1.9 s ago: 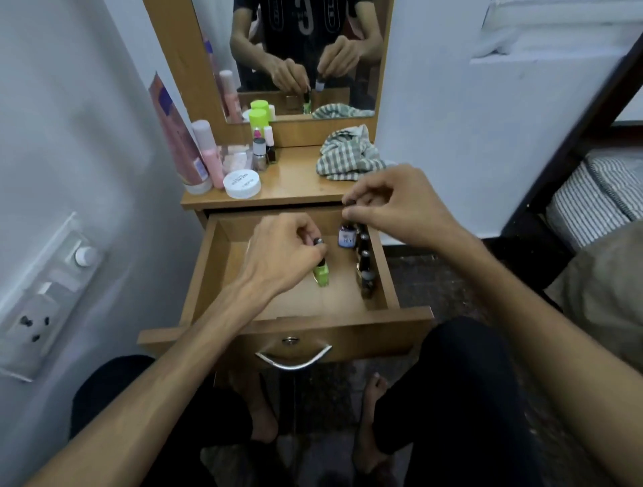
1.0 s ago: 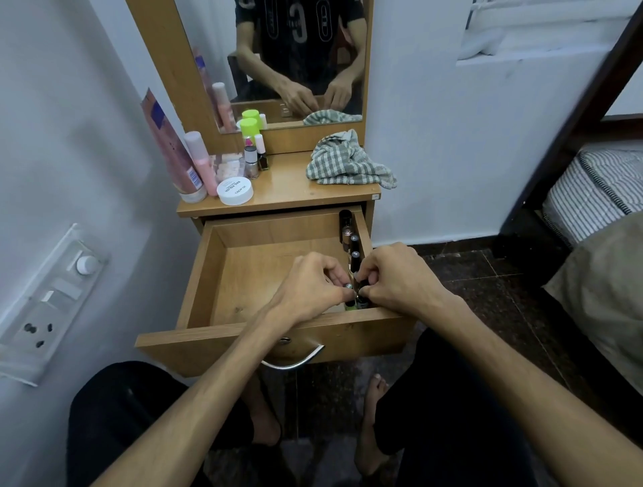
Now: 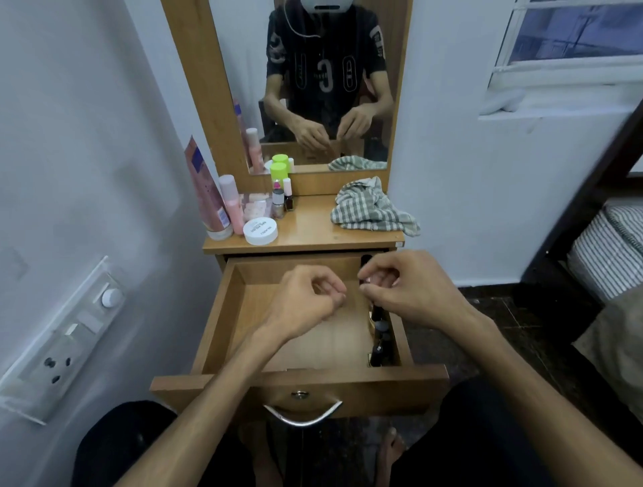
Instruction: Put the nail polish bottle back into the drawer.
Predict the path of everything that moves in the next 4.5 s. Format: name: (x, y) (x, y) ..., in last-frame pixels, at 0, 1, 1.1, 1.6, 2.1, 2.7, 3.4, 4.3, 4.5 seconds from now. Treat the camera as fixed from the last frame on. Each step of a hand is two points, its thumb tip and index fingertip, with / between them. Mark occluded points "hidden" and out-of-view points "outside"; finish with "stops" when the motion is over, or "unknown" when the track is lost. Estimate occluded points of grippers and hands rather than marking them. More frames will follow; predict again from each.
dark nail polish with white cap: (288, 195) (290, 190) (298, 191) (358, 271) (363, 287) (360, 282) stops
glitter nail polish with black cap: (278, 203) hidden hidden (337, 265) (348, 268) (353, 271) stops
neon green bottle: (279, 176) (279, 176) (279, 176) (279, 176) (279, 176) (279, 176) (278, 163) (328, 191) (339, 209)
small pink and red lip balm: (277, 186) (277, 186) (277, 186) (277, 186) (277, 186) (277, 186) hidden (314, 194) (336, 231)
left hand: (335, 297)/(343, 295) (283, 191)/(277, 188) (289, 192)/(284, 190) (343, 265)/(339, 262) (352, 269)/(350, 261) (346, 279)/(349, 266) (280, 184)/(275, 170) (319, 194)/(313, 192) (340, 235)/(336, 231)
right hand: (363, 286)/(358, 282) (291, 186)/(289, 186) (299, 187)/(296, 187) (362, 260)/(359, 258) (364, 284)/(362, 283) (359, 275)/(359, 268) (289, 173)/(271, 156) (325, 197)/(324, 186) (337, 209)/(335, 199)

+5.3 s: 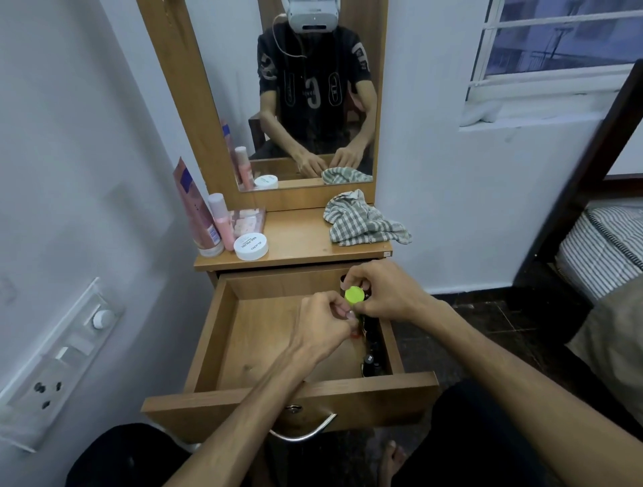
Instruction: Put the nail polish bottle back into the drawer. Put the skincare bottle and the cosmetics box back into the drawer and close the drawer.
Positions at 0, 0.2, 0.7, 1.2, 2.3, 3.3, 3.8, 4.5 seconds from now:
neon green bottle: (355, 299) (349, 293) (340, 291) (326, 307) (326, 307) (326, 307) (332, 301) (329, 296)
round white jar: (251, 246) (251, 246) (251, 246) (251, 246) (309, 289) (341, 346) (347, 345) (347, 345)
pink bottle with pale cap: (222, 222) (222, 222) (222, 222) (222, 222) (268, 237) (322, 283) (328, 275) (316, 310)
left hand: (352, 321)/(351, 317) (355, 321)/(353, 313) (357, 320)/(352, 311) (252, 252)/(245, 233) (274, 235)/(264, 223) (328, 285)/(326, 278) (334, 277)/(334, 269) (319, 323)/(336, 303)
right hand: (356, 306)/(347, 293) (350, 302)/(345, 292) (352, 286)/(337, 270) (253, 248)/(265, 225) (297, 301)/(297, 270) (348, 348)/(342, 331) (353, 305)/(343, 305) (345, 315)/(338, 314)

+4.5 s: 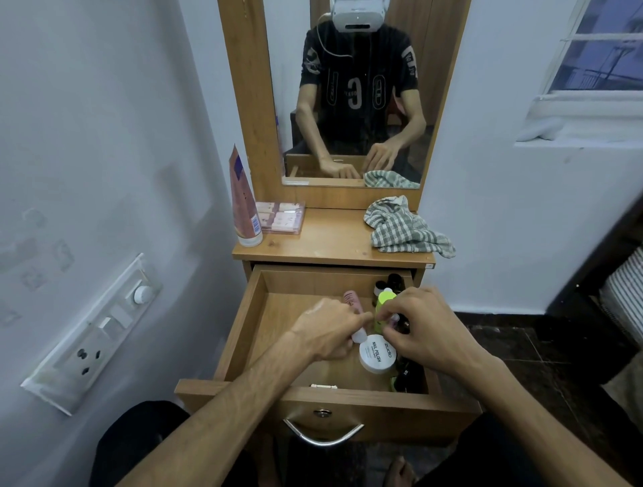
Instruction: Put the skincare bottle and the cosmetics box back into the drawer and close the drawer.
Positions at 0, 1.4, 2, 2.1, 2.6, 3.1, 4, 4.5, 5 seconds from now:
neon green bottle: (385, 305) (375, 314) stops
large pink skincare tube: (244, 199) (244, 199) (289, 244) (293, 255) (298, 292) (300, 301) (304, 305) stops
clear pink cosmetics box: (279, 217) (279, 217) (279, 217) (279, 217) (279, 217) (279, 217) (271, 216) (271, 217) (291, 288)
left hand: (351, 328)/(370, 310) (256, 186)/(220, 175) (280, 222)/(271, 215) (281, 241)/(274, 233) (297, 302)/(292, 297) (297, 313)/(283, 305) (256, 216)/(237, 204) (258, 226)/(247, 207) (272, 300)/(268, 281)
right hand: (383, 324)/(374, 322) (298, 235)/(293, 224) (320, 259)/(325, 226) (309, 293)/(316, 240) (324, 311)/(320, 283) (328, 314)/(315, 288) (293, 221)/(306, 209) (285, 232)/(296, 216) (319, 310)/(317, 288)

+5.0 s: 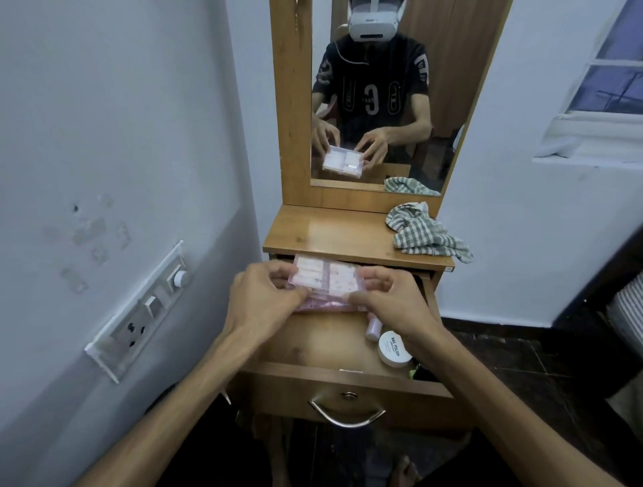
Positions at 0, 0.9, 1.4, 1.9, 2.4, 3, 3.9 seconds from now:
clear pink cosmetics box: (327, 278) (329, 347) (333, 349) (338, 336) hidden hidden hidden
wooden drawer with metal handle: (349, 396) (349, 396) (349, 396) (348, 378) (352, 299) (352, 276) (353, 270)
left hand: (307, 288)/(304, 271) (311, 349)/(311, 348) (318, 344)/(312, 333) (337, 368)/(349, 276) (333, 295)/(336, 244) (336, 276)/(335, 250) (336, 269)/(332, 248)
right hand: (350, 301)/(349, 280) (344, 347)/(341, 342) (342, 352)/(346, 334) (373, 380)/(355, 298) (366, 301)/(357, 244) (364, 287)/(359, 247) (365, 281)/(362, 250)

